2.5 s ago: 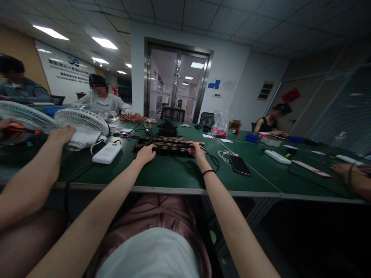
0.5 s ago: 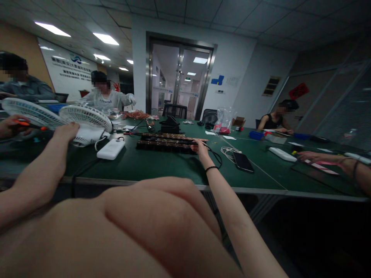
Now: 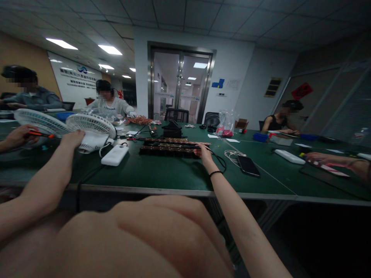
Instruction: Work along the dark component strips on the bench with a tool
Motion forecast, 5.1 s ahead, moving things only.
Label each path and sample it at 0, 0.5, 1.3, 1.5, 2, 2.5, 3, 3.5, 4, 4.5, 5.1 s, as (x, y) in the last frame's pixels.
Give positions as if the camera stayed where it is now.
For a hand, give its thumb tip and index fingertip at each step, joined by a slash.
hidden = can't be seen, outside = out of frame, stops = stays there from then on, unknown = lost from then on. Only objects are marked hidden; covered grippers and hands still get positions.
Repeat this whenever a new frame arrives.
thin black and yellow hand tool: (203, 147) (203, 147) (203, 149) (203, 150) (197, 148) stops
right hand: (198, 144)/(196, 145) (197, 144)/(195, 146) (193, 146)/(194, 146) (193, 146)/(194, 146) (192, 140)/(188, 142) (188, 143)/(185, 144) (188, 144)/(186, 145) stops

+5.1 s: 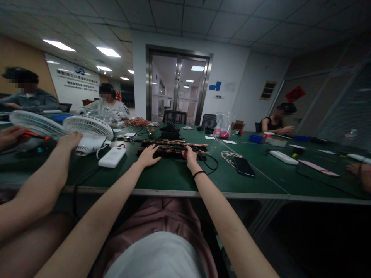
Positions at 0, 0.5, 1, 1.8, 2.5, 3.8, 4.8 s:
left hand: (160, 158)/(158, 147) (161, 158)/(160, 149) (160, 158)/(161, 149) (161, 158)/(161, 149) (160, 158)/(161, 149) (154, 153)/(153, 148) (153, 153)/(155, 149)

